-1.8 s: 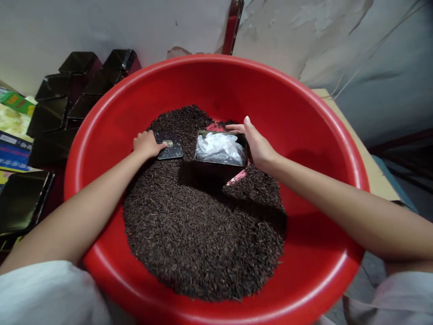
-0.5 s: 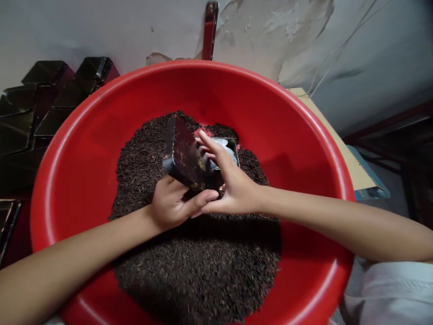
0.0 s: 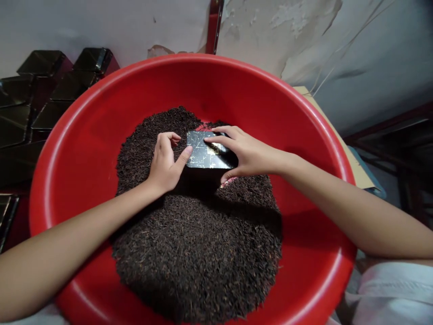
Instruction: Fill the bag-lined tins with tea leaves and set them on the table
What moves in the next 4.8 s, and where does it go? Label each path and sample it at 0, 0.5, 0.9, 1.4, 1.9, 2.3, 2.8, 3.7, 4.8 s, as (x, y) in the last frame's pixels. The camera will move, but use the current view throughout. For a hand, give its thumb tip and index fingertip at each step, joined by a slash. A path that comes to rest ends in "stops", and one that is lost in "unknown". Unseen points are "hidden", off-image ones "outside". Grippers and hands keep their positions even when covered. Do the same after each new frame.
red tea tin: (210, 170) (215, 170) (213, 170) (213, 170) (216, 178) (210, 191) (204, 183) (209, 160) (380, 154)
black tin lid with gold emblem: (210, 150) (215, 149) (214, 148) (213, 148) (219, 160) (211, 179) (205, 170) (212, 144) (419, 135)
left hand: (191, 148)/(180, 140) (201, 153)/(198, 143) (200, 155)/(195, 143) (200, 155)/(196, 146) (199, 153)/(193, 152) (201, 147)/(202, 162) (197, 141)/(203, 152) (191, 170)/(190, 164) (384, 151)/(398, 127)
right hand: (220, 182)/(204, 138) (225, 183)/(213, 129) (222, 181)/(215, 130) (219, 176)/(216, 129) (215, 140)/(212, 150) (205, 165)/(198, 158) (206, 189)/(199, 143) (213, 166)/(214, 128) (383, 147)/(431, 127)

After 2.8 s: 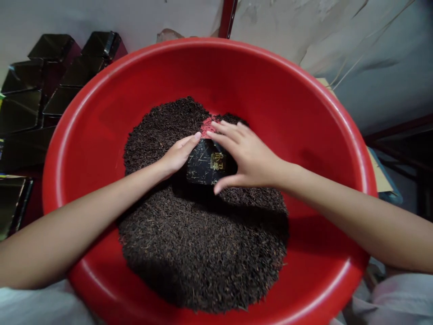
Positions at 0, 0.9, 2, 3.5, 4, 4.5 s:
red tea tin: (210, 176) (215, 154) (404, 153) (374, 109) hidden hidden
black tin lid with gold emblem: (211, 162) (220, 136) outside (407, 89) hidden hidden
left hand: (205, 131)/(210, 144) (196, 163)/(195, 156) (411, 151)/(431, 124) (375, 214)/(353, 196) (381, 200)/(356, 190) (388, 189)/(369, 181)
right hand: (211, 182)/(207, 135) (219, 159)/(222, 119) (411, 146)/outside (348, 121)/(389, 123) unknown

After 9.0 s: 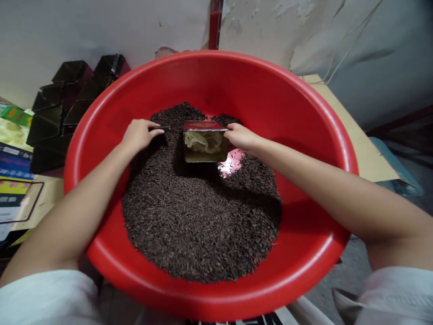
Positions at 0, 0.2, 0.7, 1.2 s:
red tea tin: (206, 142) (201, 142) (192, 146) (200, 143)
black tin lid with gold emblem: (160, 137) (165, 146) (160, 142) (160, 142)
clear plastic liner bag: (204, 142) (199, 140) (193, 150) (200, 146)
left hand: (162, 126)/(160, 123) (165, 131)/(163, 135) (186, 147)/(188, 144) (215, 168)/(211, 172)
right hand: (221, 136)/(215, 131) (215, 137)/(219, 122) (208, 149)/(199, 142) (219, 133)/(215, 135)

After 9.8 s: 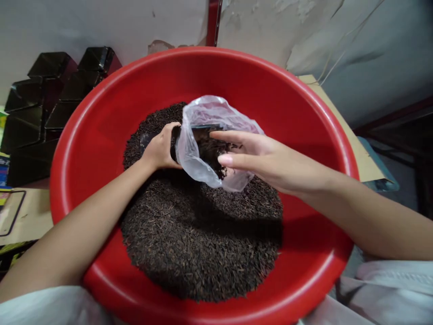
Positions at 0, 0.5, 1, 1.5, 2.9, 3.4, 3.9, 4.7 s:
red tea tin: (196, 147) (192, 128) (201, 152) (201, 149) (200, 154) (188, 133) (176, 122) (150, 98)
clear plastic liner bag: (216, 143) (183, 91) (224, 150) (224, 144) (223, 158) (198, 101) (179, 85) (133, 45)
handful of dark tea leaves: hidden hidden (205, 218) (199, 232) (235, 157) hidden hidden hidden
left hand: (185, 163)/(183, 126) (188, 146)/(167, 119) (189, 166)/(190, 136) (188, 163)/(190, 138) (192, 171)/(193, 132) (190, 152)/(176, 120) unknown
right hand: (215, 157)/(207, 137) (198, 204)/(207, 178) (209, 244)/(189, 202) (206, 263)/(192, 230) (229, 119)/(212, 134) (252, 114)/(245, 123) (205, 181)/(215, 167) (184, 162)/(193, 143)

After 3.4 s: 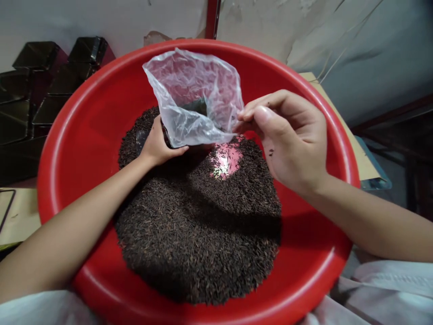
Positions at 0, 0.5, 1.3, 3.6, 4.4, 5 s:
red tea tin: (186, 131) (173, 119) (145, 93) (139, 87) (166, 106) (180, 120)
black tin lid with gold emblem: (142, 138) (142, 138) (142, 138) (167, 171) (217, 158) (234, 152)
clear plastic liner bag: (196, 97) (176, 79) (126, 34) (154, 29) (189, 61) (204, 95)
right hand: (255, 111)/(247, 121) (203, 180)/(213, 165) (182, 160)/(191, 141) (182, 169)/(179, 173) (226, 158)/(219, 157) (202, 166)/(208, 149)

